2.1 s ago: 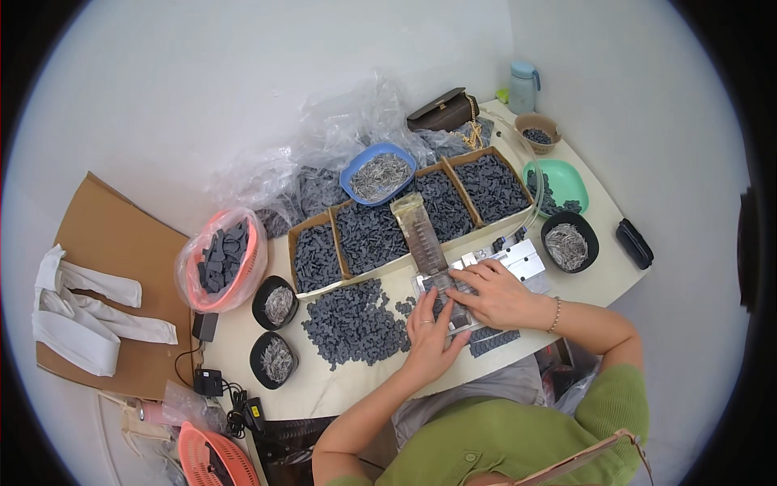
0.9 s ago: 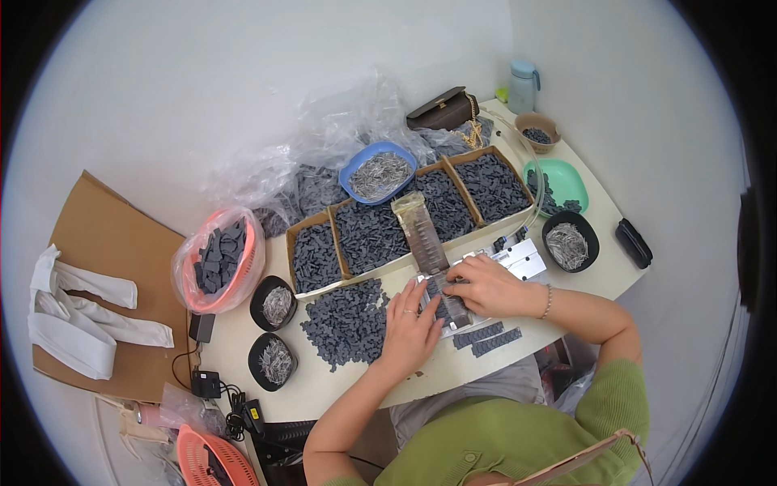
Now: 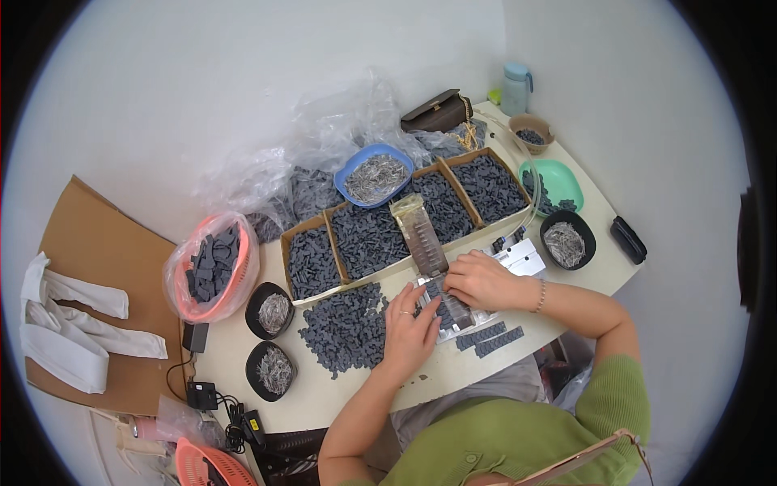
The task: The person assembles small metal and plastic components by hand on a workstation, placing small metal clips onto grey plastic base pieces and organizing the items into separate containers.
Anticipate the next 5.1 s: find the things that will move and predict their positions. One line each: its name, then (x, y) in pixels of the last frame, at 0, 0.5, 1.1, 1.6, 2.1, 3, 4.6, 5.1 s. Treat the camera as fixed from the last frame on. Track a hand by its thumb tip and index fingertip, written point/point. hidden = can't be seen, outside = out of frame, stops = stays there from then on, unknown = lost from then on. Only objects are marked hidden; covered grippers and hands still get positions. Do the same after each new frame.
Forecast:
hinged metal jig lid with taped end: (419, 234) (419, 234) (419, 234) (419, 234) (444, 302) (447, 291) (419, 234) (419, 234)
grey plastic link strip: (439, 305) (439, 304) (439, 304) (438, 304) (437, 310) (435, 322) hidden hidden
left hand: (435, 320)/(437, 300) (442, 323)/(442, 301) (443, 322)/(435, 294) (444, 323)/(438, 298) (403, 307)/(396, 286) (429, 322)/(430, 313) (338, 266)/(337, 261) (445, 343)/(450, 325)
right hand: (454, 295)/(450, 289) (468, 298)/(454, 290) (457, 301)/(457, 291) (393, 180)/(397, 179) (443, 274)/(433, 261) (449, 265)/(444, 251) (476, 270)/(474, 265) (459, 317)/(450, 312)

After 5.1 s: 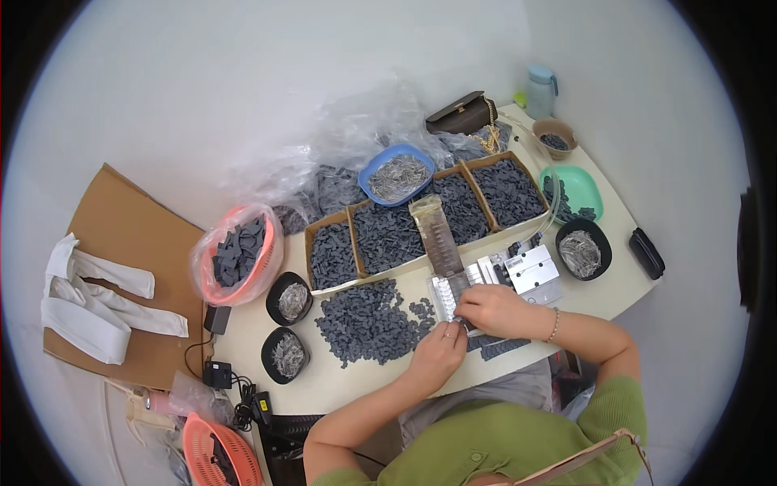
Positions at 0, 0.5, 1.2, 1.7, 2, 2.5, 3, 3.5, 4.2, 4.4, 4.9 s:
left hand: (453, 344)/(460, 326) (394, 267)/(394, 261) (381, 236)/(384, 230) (449, 331)/(456, 319) (442, 340)/(450, 324) (407, 308)/(404, 301) (446, 321)/(451, 308) (442, 331)/(445, 318) (405, 301)/(405, 293) (436, 310)/(440, 300) (418, 315)/(422, 301)
right hand: (469, 319)/(460, 312) (473, 337)/(464, 326) (457, 218)/(456, 218) (464, 301)/(461, 294) (466, 318)/(462, 312) (424, 301)/(424, 294) (444, 282)/(441, 278) (421, 305)/(418, 301) (427, 297)/(427, 292) (457, 294)/(457, 288) (462, 307)/(455, 300)

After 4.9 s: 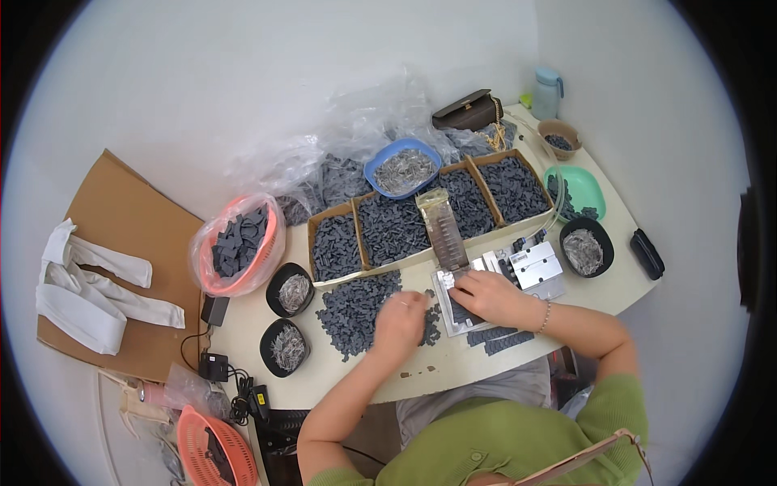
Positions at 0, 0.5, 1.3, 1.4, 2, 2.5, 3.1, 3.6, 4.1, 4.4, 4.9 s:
left hand: (422, 308)/(427, 294) (396, 290)/(396, 282) (452, 312)/(453, 293) (454, 310)/(452, 292) (449, 306)/(449, 291) (294, 337)/(288, 329) (277, 339)/(274, 341) (449, 319)/(446, 313) (468, 328)/(472, 314) (469, 337)/(470, 315) (373, 313)/(366, 294)
right hand: (466, 302)/(460, 294) (431, 317)/(426, 311) (462, 293)/(457, 286) (464, 295)/(457, 285) (565, 198)/(562, 193) (518, 233)/(514, 225) (460, 287)/(458, 281) (558, 251)/(553, 241) (566, 251)/(567, 246) (480, 307)/(478, 301) (485, 316)/(475, 309)

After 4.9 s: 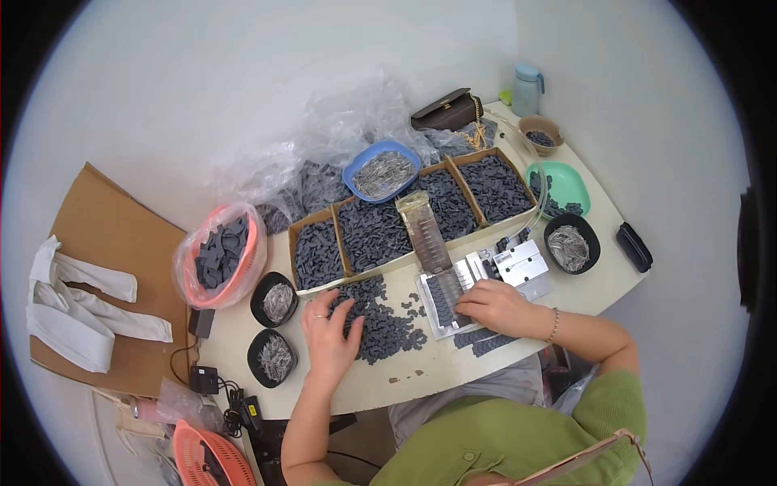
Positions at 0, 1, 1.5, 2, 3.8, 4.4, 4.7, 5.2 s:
left hand: (357, 320)/(349, 301) (277, 301)/(275, 300) (373, 311)/(373, 307) (448, 318)/(448, 303) (469, 341)/(447, 300) (472, 344)/(448, 301) (469, 340)/(443, 301) (441, 318)/(424, 284)
right hand: (471, 317)/(460, 311) (430, 189)/(429, 186) (387, 188)/(387, 184) (402, 178)/(403, 176) (472, 311)/(458, 293) (456, 294)/(452, 286) (431, 248)/(436, 242) (421, 219)/(421, 196)

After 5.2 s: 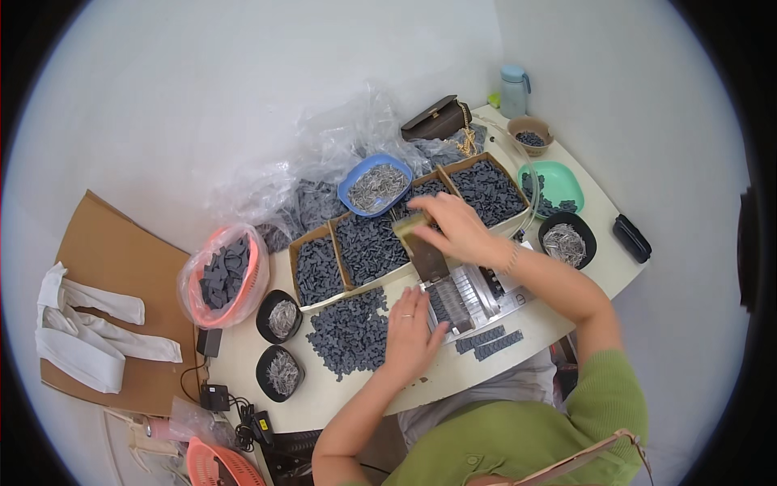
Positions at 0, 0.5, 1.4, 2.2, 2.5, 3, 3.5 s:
hinged metal jig lid with taped end: (421, 248) (448, 305) (420, 242) stops
left hand: (443, 326)/(425, 293) (418, 335)/(403, 307) (445, 336)/(443, 331) (290, 270)/(289, 262) (325, 269)/(323, 265) (444, 345)/(453, 329) (406, 317)/(409, 312)
right hand: (416, 231)/(415, 207) (471, 356)/(456, 346) (457, 209)/(450, 198) (487, 188)/(481, 185) (480, 231)/(472, 224) (461, 307)/(455, 302) (467, 339)/(461, 330)

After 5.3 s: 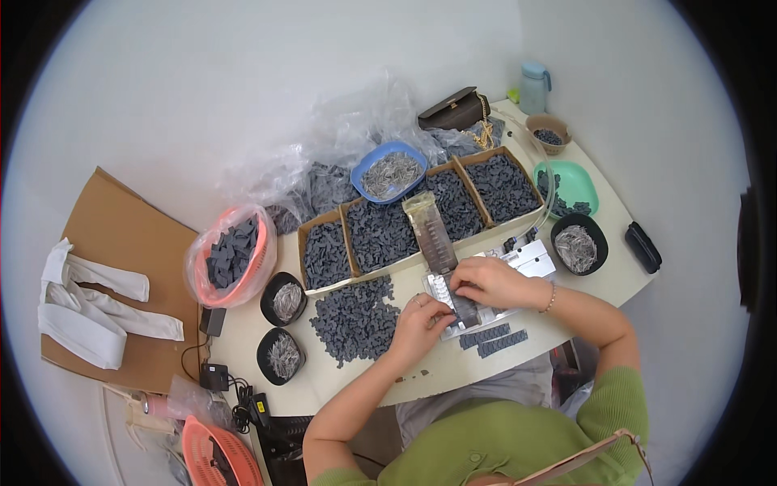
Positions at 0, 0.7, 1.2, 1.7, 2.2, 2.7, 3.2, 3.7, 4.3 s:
left hand: (446, 316)/(447, 309) (409, 308)/(408, 300) (435, 311)/(434, 305) (428, 325)/(430, 312) (395, 298)/(394, 292) (429, 302)/(432, 295) (411, 315)/(412, 303) (428, 293)/(434, 283) (434, 313)/(441, 294)
right hand: (461, 291)/(457, 285) (435, 303)/(433, 296) (445, 290)/(443, 285) (457, 312)/(450, 299) (444, 316)/(444, 306) (445, 282)/(442, 277) (458, 306)/(448, 296) (474, 282)/(463, 274) (567, 183)/(564, 181)

